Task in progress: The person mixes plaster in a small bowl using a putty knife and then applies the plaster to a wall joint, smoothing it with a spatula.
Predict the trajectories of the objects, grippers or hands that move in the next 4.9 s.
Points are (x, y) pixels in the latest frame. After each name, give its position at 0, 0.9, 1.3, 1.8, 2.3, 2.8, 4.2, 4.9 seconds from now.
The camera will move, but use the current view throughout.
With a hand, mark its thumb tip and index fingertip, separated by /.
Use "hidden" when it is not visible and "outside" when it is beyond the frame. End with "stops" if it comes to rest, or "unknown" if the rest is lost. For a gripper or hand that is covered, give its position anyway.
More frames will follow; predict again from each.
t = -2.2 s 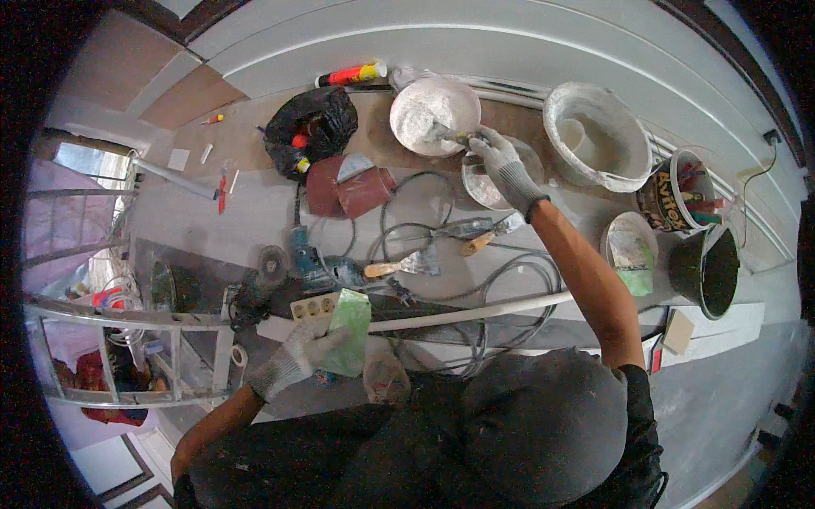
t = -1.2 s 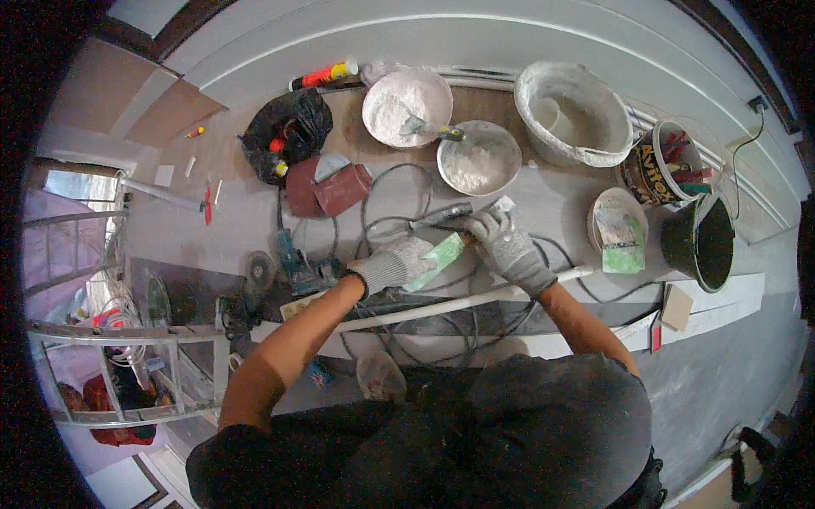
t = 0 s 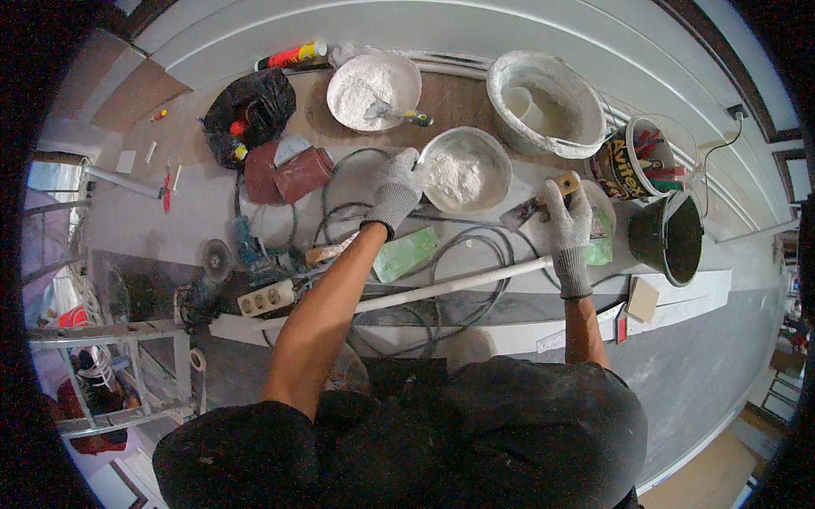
small plaster mixing bowl: (465, 171) (477, 224) (480, 225) (481, 225) (483, 226) (473, 221) (482, 227) (478, 228)
wooden-handled putty knife: (544, 199) (490, 207) (475, 243) (474, 239) (503, 236) (491, 252) (477, 265) (491, 271)
left hand: (423, 166)/(416, 167) (440, 211)/(437, 197) (442, 214)/(438, 200) (447, 211)/(441, 201) (449, 210)/(447, 205) (429, 201)/(428, 191) (442, 208)/(440, 198) (444, 207)/(441, 200)
right hand: (545, 185)/(547, 185) (486, 214)/(485, 195) (481, 246)/(471, 230) (480, 239)/(469, 225) (506, 240)/(498, 228) (488, 257)/(480, 245) (478, 270)/(468, 255) (497, 280)/(482, 270)

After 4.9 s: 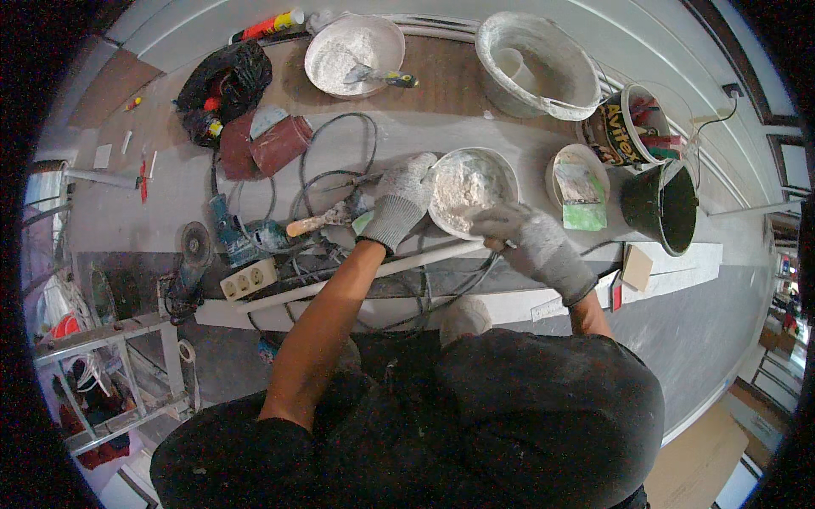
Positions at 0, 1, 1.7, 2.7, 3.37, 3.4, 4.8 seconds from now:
wooden-handled putty knife: (488, 237) (483, 212) (481, 198) (506, 162) (494, 172) (495, 173) (493, 186)
right hand: (493, 246)/(478, 235) (485, 217)/(490, 204) (489, 206)/(488, 188) (514, 155)/(515, 153) (497, 168)/(499, 169) (498, 168)/(499, 169) (502, 185)/(500, 179)

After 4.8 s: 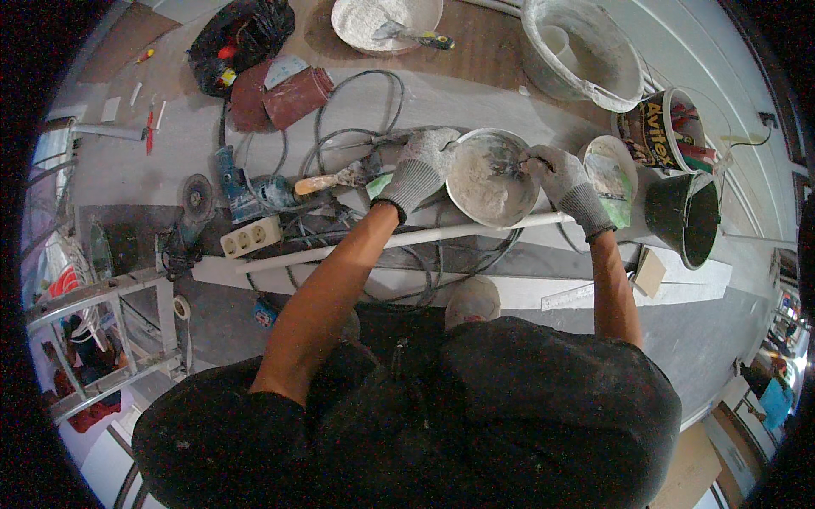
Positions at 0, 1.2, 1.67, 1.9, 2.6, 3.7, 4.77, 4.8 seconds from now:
wooden-handled putty knife: (520, 165) (472, 182) (488, 178) (495, 203) (494, 216) (530, 187) (517, 192) (518, 192)
right hand: (530, 166)/(527, 159) (465, 188)/(464, 171) (488, 182)/(485, 162) (496, 206)/(487, 188) (500, 220)/(482, 204) (529, 193)/(533, 184) (516, 195)/(518, 188) (519, 195)/(521, 187)

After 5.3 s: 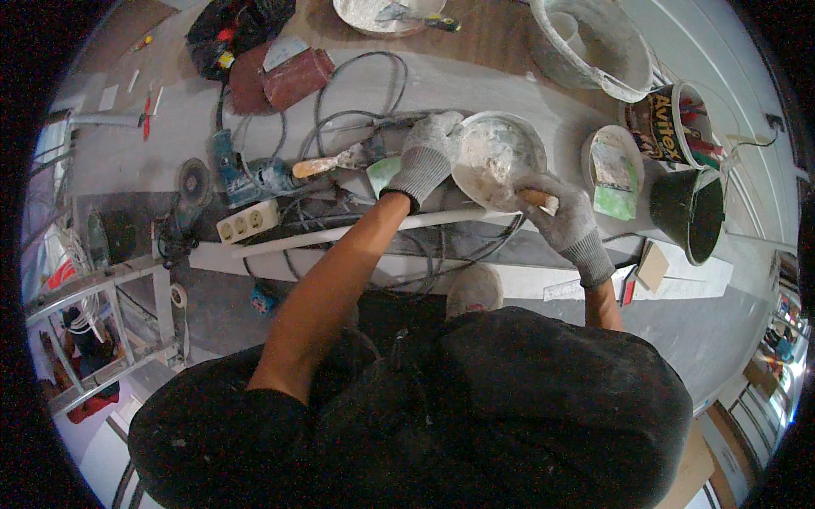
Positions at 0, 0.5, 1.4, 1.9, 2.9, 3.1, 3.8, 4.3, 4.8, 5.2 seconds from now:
small plaster mixing bowl: (498, 160) (504, 152) (522, 157) (513, 154) (515, 153) (513, 153) (511, 139) (497, 135) stops
wooden-handled putty knife: (522, 192) (534, 185) (564, 176) (557, 177) (536, 183) (534, 184) (512, 160) (504, 160) (482, 164) (490, 154)
left hand: (462, 126)/(460, 124) (466, 120)/(465, 113) (490, 125)/(494, 110) (470, 115)/(477, 108) (476, 113)/(485, 107) (475, 113)/(478, 106) (498, 102)/(503, 92) (489, 89)/(494, 82) (496, 92)/(502, 83) (500, 92)/(499, 84)
right hand: (525, 203)/(525, 184) (538, 204)/(537, 183) (569, 184)/(571, 172) (565, 180)/(563, 174) (539, 184)/(540, 182) (540, 182)/(539, 183) (524, 175)/(515, 149) (529, 188)/(510, 159) (497, 196)/(480, 165) (514, 190)/(495, 153)

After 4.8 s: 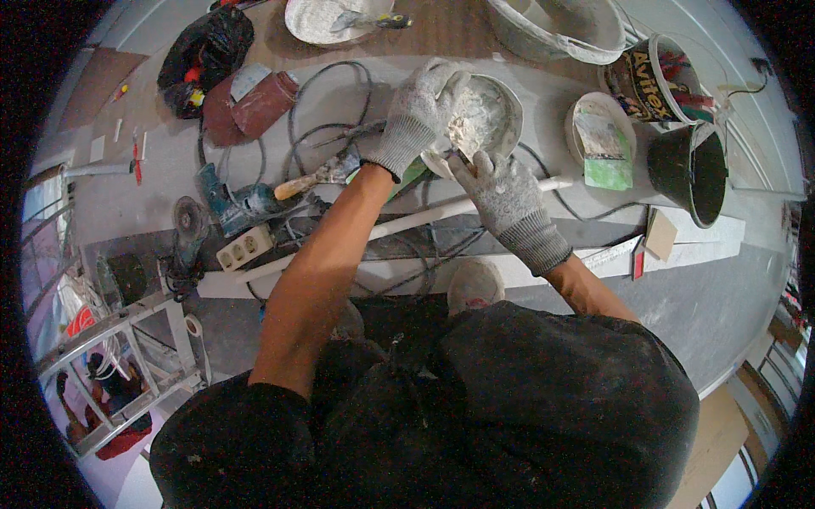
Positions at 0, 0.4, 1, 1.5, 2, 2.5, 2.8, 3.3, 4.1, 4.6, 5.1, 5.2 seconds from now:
small plaster mixing bowl: (472, 125) (473, 125) (455, 92) (303, 58) (315, 69) (198, 31) hidden hidden hidden hidden hidden hidden
green plastic spatula: (407, 177) (407, 177) (407, 177) (407, 177) (486, 128) (614, 68) hidden hidden hidden hidden hidden hidden
wooden-handled putty knife: (457, 155) (462, 144) (481, 156) (334, 124) (329, 135) (220, 29) hidden hidden hidden hidden hidden hidden
left hand: (458, 79)/(464, 69) (462, 78)/(461, 70) (400, 43)/(403, 42) (257, 18)/(276, 12) (271, 24)/(288, 22) (160, 54)/(178, 54) unknown
right hand: (479, 185)/(455, 157) (494, 177)/(468, 142) (489, 179)/(488, 142) (419, 188)/(410, 159) (453, 184)/(432, 158) outside unknown

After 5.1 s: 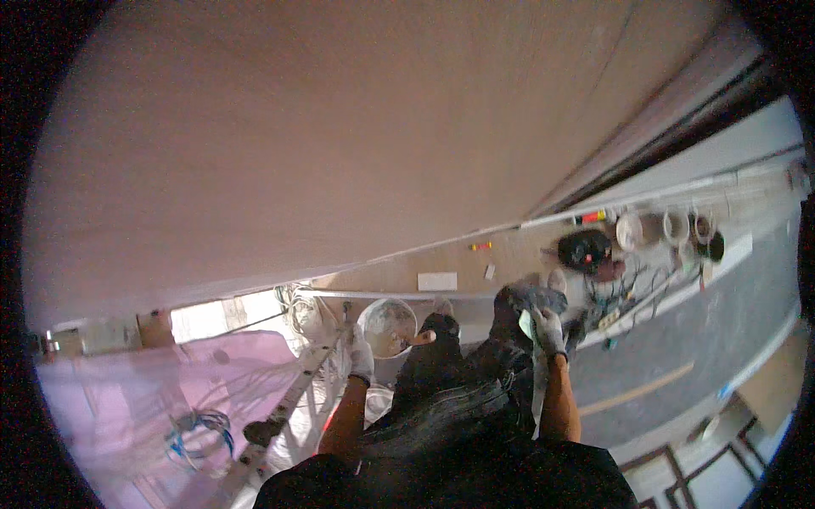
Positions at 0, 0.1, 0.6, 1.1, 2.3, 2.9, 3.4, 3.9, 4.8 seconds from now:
small plaster mixing bowl: (387, 328) (374, 336) (434, 320) (495, 281) (495, 268) stops
green plastic spatula: (527, 326) (498, 331) (468, 341) (506, 299) (504, 303) (488, 291) (468, 288) (459, 293) (443, 300)
wooden-handled putty knife: (413, 340) (400, 354) (444, 346) (499, 304) (503, 285) (507, 280) (502, 278) (483, 294) (465, 296)
left hand: (357, 328)/(364, 324) (344, 331)/(351, 328) (414, 302)/(415, 301) (486, 265)/(489, 262) (488, 273)/(488, 270) (483, 296)/(488, 291) (471, 283)/(477, 283) (459, 290)/(466, 289) (441, 300)/(448, 296)
right hand: (533, 308)/(534, 308) (504, 314)/(504, 316) (467, 323)/(465, 328) (507, 287)/(509, 288) (503, 287)/(498, 289) (503, 282)/(497, 283) (499, 287)/(500, 280) (485, 299)/(485, 291) (466, 302)/(466, 291)

